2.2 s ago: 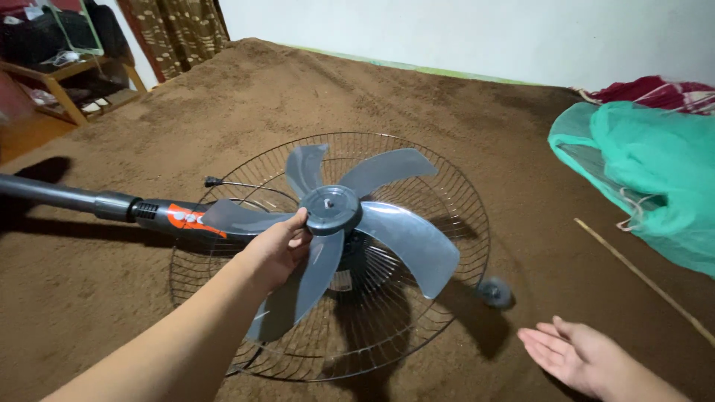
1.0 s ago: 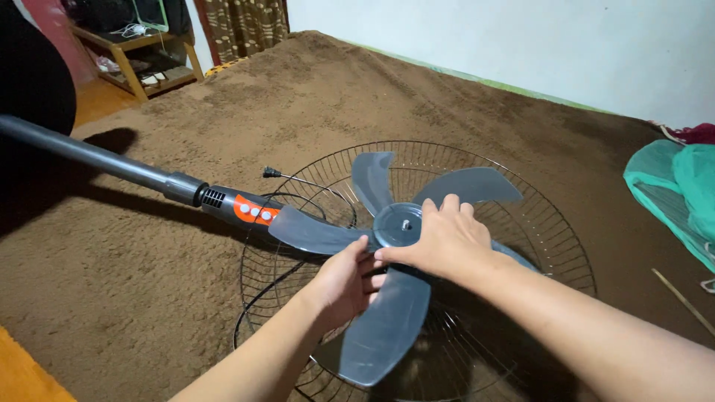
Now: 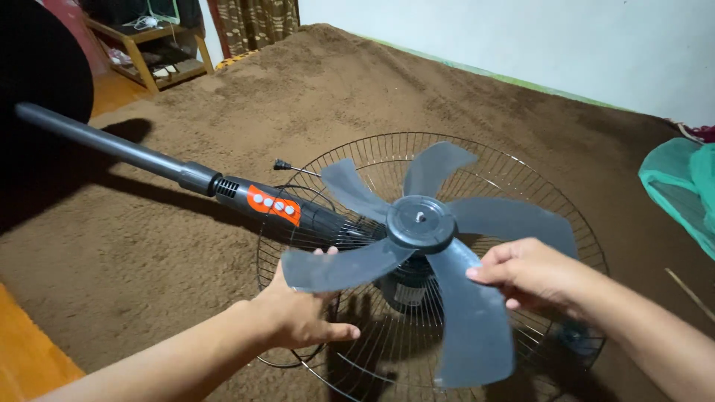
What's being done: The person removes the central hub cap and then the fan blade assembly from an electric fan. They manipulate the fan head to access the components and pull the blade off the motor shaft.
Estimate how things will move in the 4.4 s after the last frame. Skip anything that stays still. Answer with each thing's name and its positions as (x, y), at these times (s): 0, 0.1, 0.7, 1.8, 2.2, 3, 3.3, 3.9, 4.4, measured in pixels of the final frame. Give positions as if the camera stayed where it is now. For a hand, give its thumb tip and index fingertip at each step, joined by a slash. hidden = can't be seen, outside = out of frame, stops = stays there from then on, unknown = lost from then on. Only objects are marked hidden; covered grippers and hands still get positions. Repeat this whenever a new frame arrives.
black pedestal fan with wire guard: (374, 251) (375, 251) (375, 252) (380, 258) (374, 213) (447, 150) (470, 96) (510, 59) (529, 13)
gray five-blade fan propeller: (420, 222) (419, 221) (418, 220) (416, 214) (405, 146) outside outside outside outside
left hand: (354, 333)/(345, 264) (353, 338)/(354, 271) (414, 293)/(381, 237) (419, 256)/(400, 221) (384, 197)/(356, 160) (439, 5)/outside outside outside outside
right hand: (473, 273)/(485, 278) (485, 243)/(491, 249) (440, 253)/(433, 261) (594, 259)/(591, 246) (613, 173)/(590, 185) outside outside (678, 16)/(563, 40) outside

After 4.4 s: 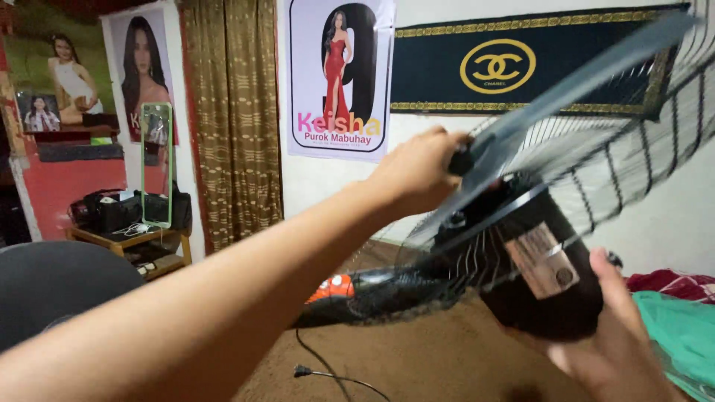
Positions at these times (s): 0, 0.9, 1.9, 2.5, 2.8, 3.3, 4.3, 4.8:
black pedestal fan with wire guard: (475, 262) (469, 285) (453, 277) (461, 292) (455, 284) (460, 283) (465, 287) (465, 302)
gray five-blade fan propeller: (467, 162) (461, 190) (441, 195) (452, 204) (451, 187) (458, 184) (463, 187) (463, 208)
left hand: (470, 183)/(470, 146) (460, 176)/(441, 173) (466, 180)/(455, 156) (500, 200)/(476, 203) (502, 154)/(446, 193) (465, 206)/(477, 149) (433, 208)/(449, 137) (427, 205)/(415, 217)
right hand: (589, 254)/(523, 246) (577, 286)/(525, 271) (572, 287)/(520, 283) (588, 304)/(543, 298) (586, 284)/(536, 278) (592, 289)/(548, 287) (595, 291)/(542, 285) (585, 310)/(532, 299)

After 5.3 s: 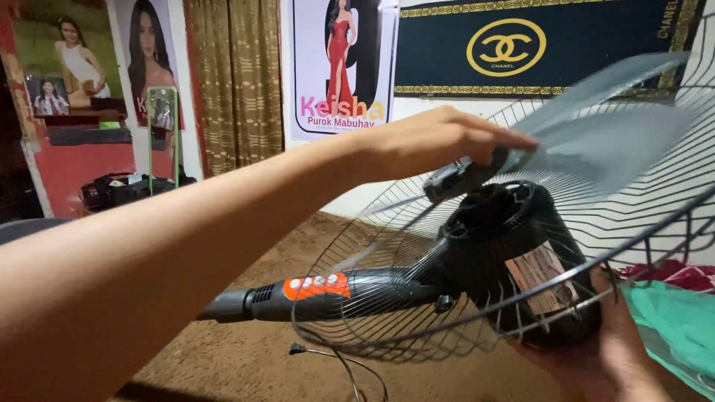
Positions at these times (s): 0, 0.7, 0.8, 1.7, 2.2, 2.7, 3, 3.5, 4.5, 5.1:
gray five-blade fan propeller: (467, 173) (453, 166) (451, 161) (448, 161) (447, 163) (461, 167) (464, 169) (452, 160) (460, 163) (464, 167)
left hand: (473, 160)/(515, 148) (454, 105)/(486, 143) (447, 99)/(460, 126) (402, 130)/(410, 163) (438, 95)/(449, 145) (484, 136)/(506, 141) (490, 172)/(511, 124) (490, 130)/(475, 141) (534, 178)/(551, 97) (346, 219)/(354, 207)
right hand: (595, 268)/(538, 272) (588, 264)/(535, 265) (591, 263)/(535, 268) (577, 271)/(527, 255) (587, 268)/(533, 264) (601, 273)/(545, 269) (599, 284)/(532, 276) (585, 274)/(519, 265) (596, 262)/(530, 249) (597, 271)/(535, 265)

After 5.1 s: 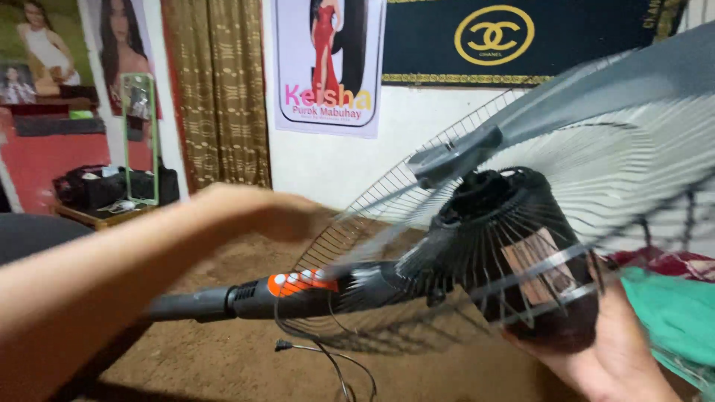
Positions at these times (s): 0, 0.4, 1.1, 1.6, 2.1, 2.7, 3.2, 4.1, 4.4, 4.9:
black pedestal fan with wire guard: (458, 262) (455, 261) (455, 258) (460, 266) (451, 259) (426, 206) (422, 196) (418, 197) (424, 201) (447, 238)
gray five-blade fan propeller: (455, 156) (455, 159) (450, 144) (462, 165) (452, 156) (400, 101) (393, 80) (387, 81) (397, 76) (459, 121)
left hand: (335, 209)/(343, 196) (466, 104)/(453, 171) (346, 133)/(356, 118) (540, 101)/(534, 130) (464, 120)/(445, 126) (413, 82)/(434, 66) (404, 64)/(414, 65) (403, 50)/(382, 91) (410, 30)/(359, 104) (454, 140)/(468, 81)
right hand: (584, 259)/(524, 254) (594, 265)/(523, 263) (570, 255)/(515, 257) (588, 267)/(528, 261) (570, 257)/(525, 251) (576, 186)/(504, 184) (566, 179)/(505, 175) (559, 174)/(501, 172) (568, 185)/(509, 182) (590, 233)/(537, 237)

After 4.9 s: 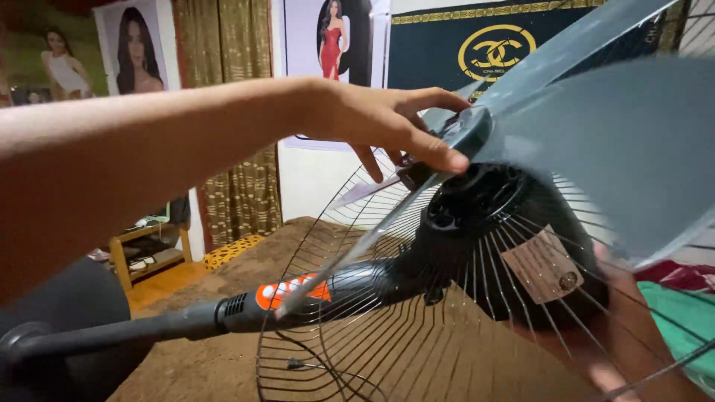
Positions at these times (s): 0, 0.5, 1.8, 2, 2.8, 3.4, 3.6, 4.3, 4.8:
black pedestal fan with wire guard: (447, 257) (458, 282) (473, 285) (478, 286) outside outside outside outside outside
gray five-blade fan propeller: (449, 147) (468, 180) (483, 181) (482, 180) outside outside outside outside outside
left hand: (442, 167)/(457, 108) (432, 126)/(408, 136) (485, 209)/(458, 171) (489, 204)/(481, 144) outside/(526, 377) outside outside outside outside
right hand: (587, 251)/(537, 255) (608, 267)/(552, 261) (631, 285)/(586, 282) (627, 288)/(582, 285) outside outside outside outside outside

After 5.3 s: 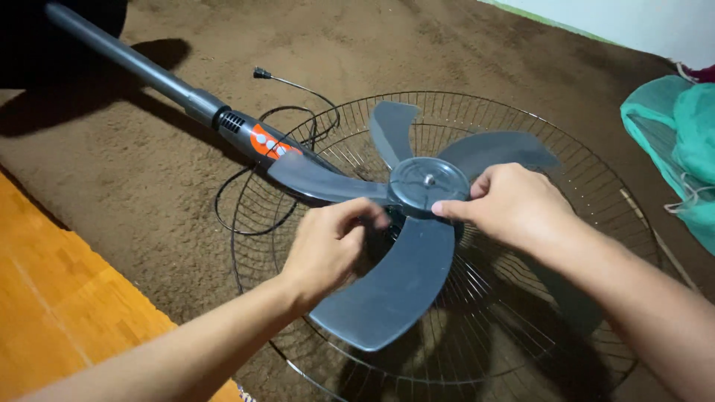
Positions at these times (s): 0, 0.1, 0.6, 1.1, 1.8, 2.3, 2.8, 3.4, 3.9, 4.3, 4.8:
gray five-blade fan propeller: (429, 185) (419, 189) (413, 186) (412, 187) (411, 185) (411, 178) (412, 184) (416, 197) (418, 204) (416, 195) (417, 178)
left hand: (358, 234)/(379, 227) (364, 240)/(367, 230) (422, 244)/(414, 213) (417, 239)/(410, 220) (412, 218)/(410, 201) (403, 234)/(399, 222) (403, 230)/(407, 199) (385, 242)/(370, 193) (372, 281)/(382, 223) (374, 292)/(378, 224) (372, 235)/(369, 184)
right hand: (434, 212)/(476, 207) (433, 217)/(474, 199) (378, 209)/(438, 187) (398, 213)/(416, 165) (382, 192)/(424, 158) (393, 207)/(408, 148) (437, 220)/(374, 166) (485, 233)/(490, 230) (430, 239)/(454, 185) (387, 233)/(432, 169) (388, 212)/(414, 151)

